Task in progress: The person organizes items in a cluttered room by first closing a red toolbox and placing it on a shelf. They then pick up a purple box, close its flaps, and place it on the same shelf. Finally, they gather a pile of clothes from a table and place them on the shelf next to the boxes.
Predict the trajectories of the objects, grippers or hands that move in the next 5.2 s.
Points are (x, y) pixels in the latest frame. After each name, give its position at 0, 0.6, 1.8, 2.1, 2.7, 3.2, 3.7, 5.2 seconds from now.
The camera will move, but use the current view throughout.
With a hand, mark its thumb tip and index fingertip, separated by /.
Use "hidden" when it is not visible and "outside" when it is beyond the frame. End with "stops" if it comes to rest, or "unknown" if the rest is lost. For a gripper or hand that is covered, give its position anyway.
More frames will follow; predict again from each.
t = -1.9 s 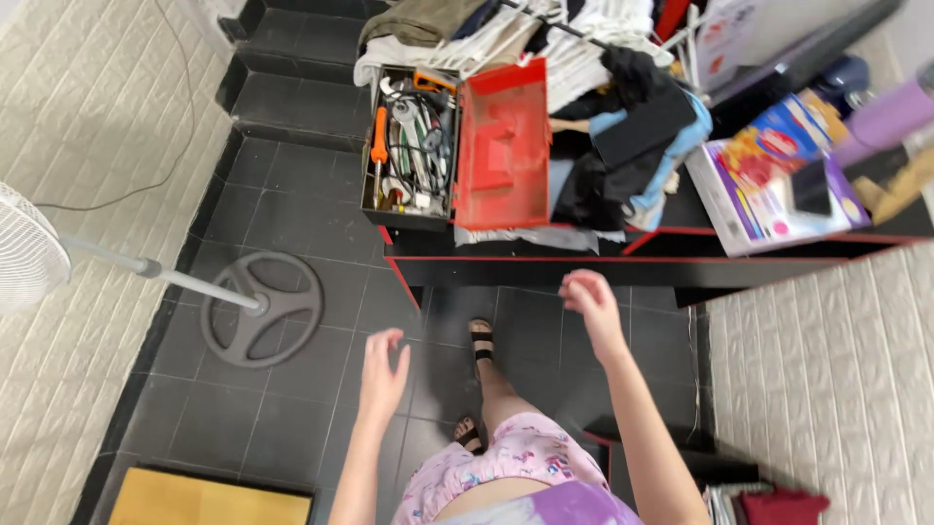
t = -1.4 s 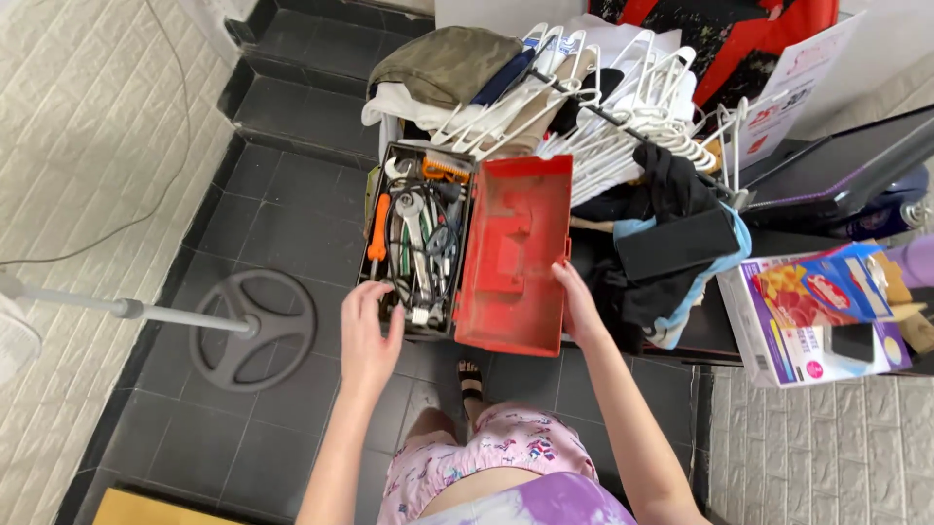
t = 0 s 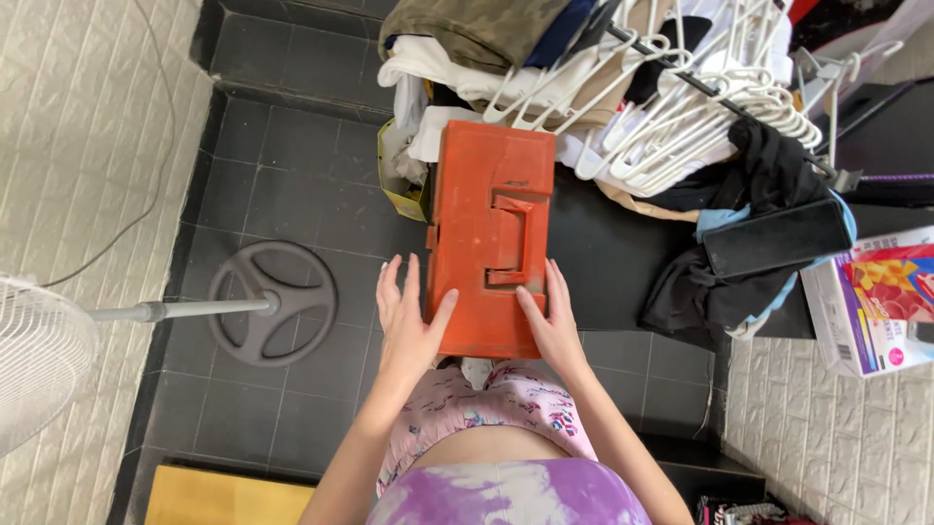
left hand: (454, 294)/(414, 258) (440, 278)/(416, 242) (429, 249)/(425, 215) (423, 242)/(418, 210) (418, 236)/(423, 237) (408, 261)/(424, 226) (421, 259)/(420, 226) (432, 263)/(423, 243)
right hand: (515, 290)/(540, 258) (475, 283)/(498, 229) (426, 276)/(430, 223) (423, 277)/(431, 223) (464, 265)/(471, 221) (431, 237)/(420, 218) (429, 228)/(427, 228) (478, 223)/(471, 221)

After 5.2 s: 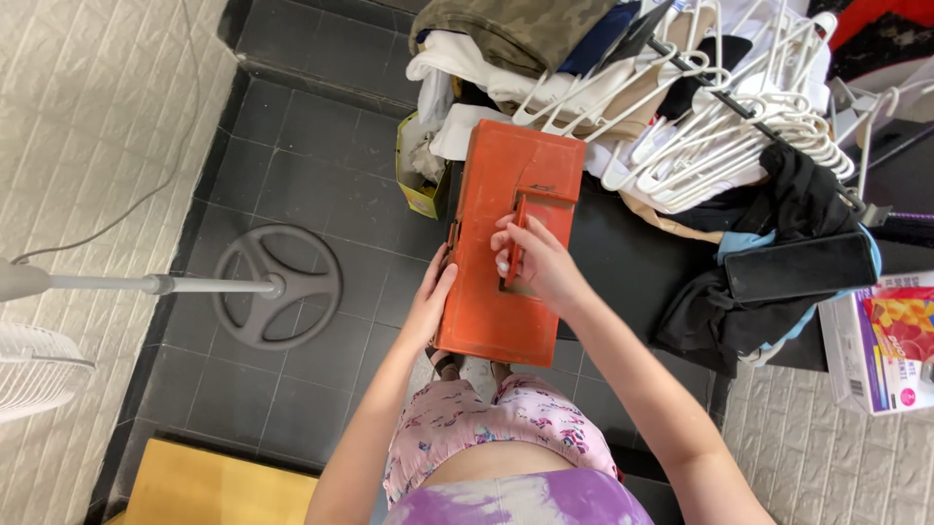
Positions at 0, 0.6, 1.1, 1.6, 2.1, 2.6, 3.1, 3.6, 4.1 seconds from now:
red toolbox: (508, 242) (517, 263) (525, 298) (494, 344) (393, 336) (300, 281) (249, 125) outside outside
left hand: (458, 263)/(448, 241) (477, 305)/(463, 284) (431, 349)/(433, 336) (382, 386)/(434, 340) (289, 367)/(357, 328) (194, 296)/(278, 273) (148, 170)/(236, 164) (161, 36)/(234, 53) outside
right hand: (508, 226)/(500, 224) (511, 243)/(512, 252) (517, 297)/(541, 306) (482, 348)/(508, 350) (380, 334)/(406, 341) (270, 279)/(298, 290) (207, 119)/(236, 128) outside outside

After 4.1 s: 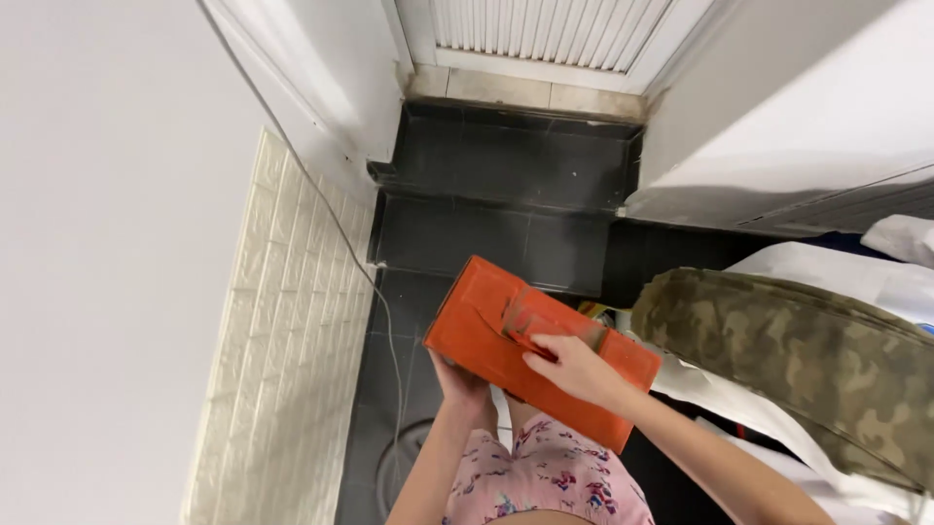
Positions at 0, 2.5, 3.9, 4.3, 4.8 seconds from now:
red toolbox: (541, 351) (442, 114) (489, 168) (489, 168) hidden
left hand: (429, 341)/(466, 331) (433, 355)/(444, 350) (718, 275)/(737, 356) (835, 499)/outside outside
right hand: (526, 360)/(546, 366) (459, 149)/(457, 138) (774, 513)/(785, 408) (662, 489)/(734, 479) outside

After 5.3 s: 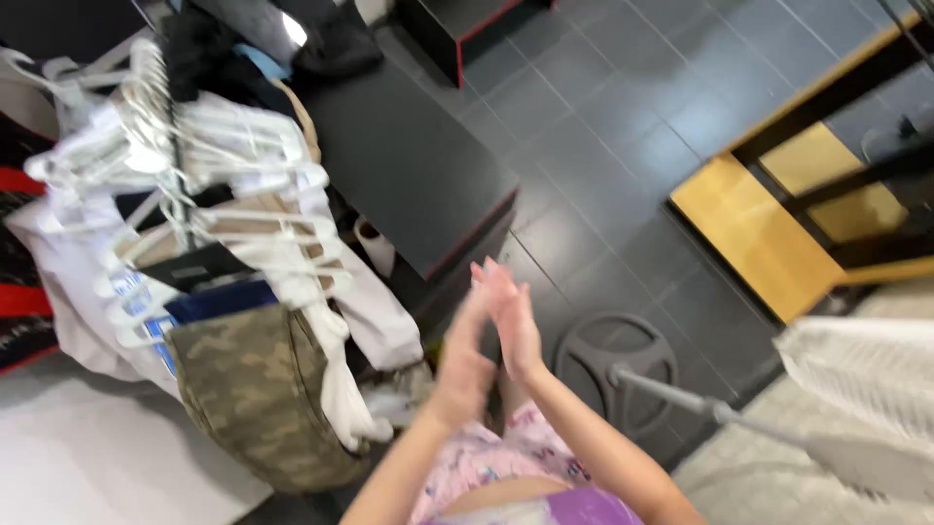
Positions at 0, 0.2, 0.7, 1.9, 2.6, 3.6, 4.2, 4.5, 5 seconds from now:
left hand: (485, 335)/(499, 279) (532, 295)/(525, 241) (611, 167)/(601, 154) (514, 100)/(511, 107) outside/(455, 28) outside outside outside outside
right hand: (526, 283)/(501, 261) (616, 185)/(579, 157) outside/(628, 9) unknown

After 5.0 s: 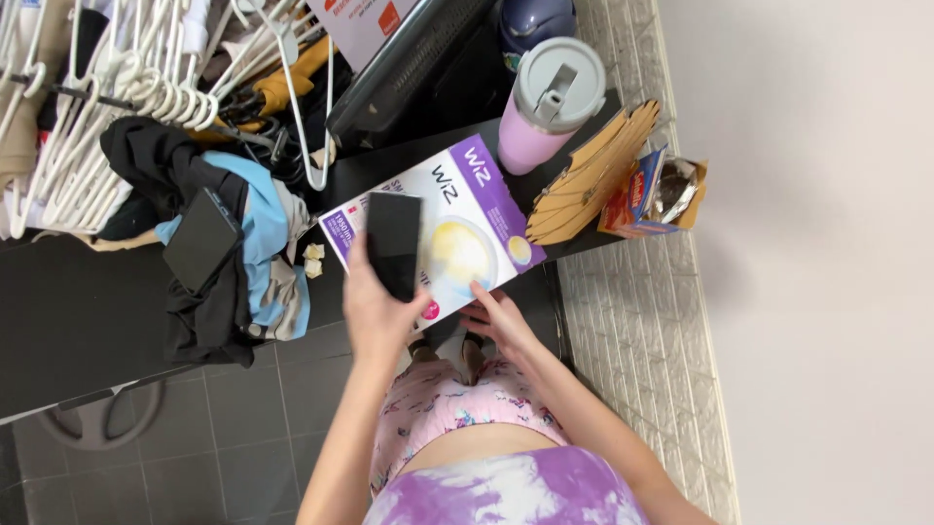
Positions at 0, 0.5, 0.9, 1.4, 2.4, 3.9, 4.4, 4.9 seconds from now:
purple and white WiZ box: (435, 233) (434, 297) (523, 364) (520, 392) (412, 413) outside outside outside
black smartphone with clear case: (393, 245) (294, 263) (356, 224) (411, 230) (403, 249) stops
left hand: (418, 296)/(359, 231) (316, 317)/(250, 245) (360, 272)/(323, 211) (421, 273)/(388, 219) (329, 463)/(324, 439) outside outside outside
right hand: (472, 279)/(477, 289) (446, 356)/(475, 333) (538, 441)/(569, 395) (550, 441)/(577, 390) (470, 373)/(466, 324) outside outside outside

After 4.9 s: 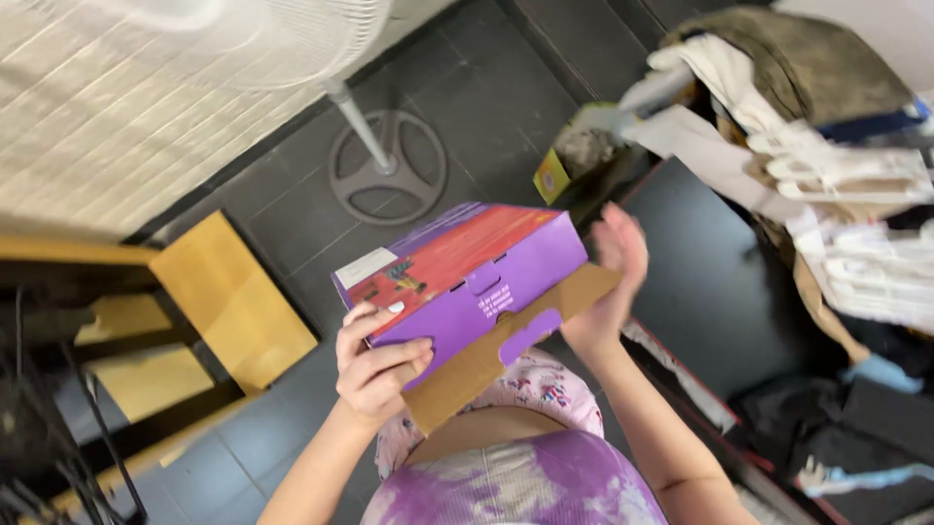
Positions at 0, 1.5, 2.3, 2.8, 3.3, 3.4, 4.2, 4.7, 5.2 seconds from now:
purple and white WiZ box: (467, 299) (665, 328) (683, 314) (688, 304) (685, 296) (682, 297) (686, 296) stops
left hand: (429, 353)/(431, 363) (654, 318)/(691, 317) (692, 323)/(697, 298) (675, 310)/(695, 291) (709, 277)/(697, 292) (708, 279)/(694, 292) (707, 276)/(692, 292) (707, 297)/(707, 283) (706, 294)/(715, 281)
right hand: (573, 285)/(584, 243) (697, 358)/(739, 337) (682, 361)/(712, 353) (657, 330)/(695, 310) (643, 324)/(701, 301) (641, 326)/(702, 307) (647, 330)/(700, 297) (657, 319)/(706, 296) (658, 314)/(705, 294)

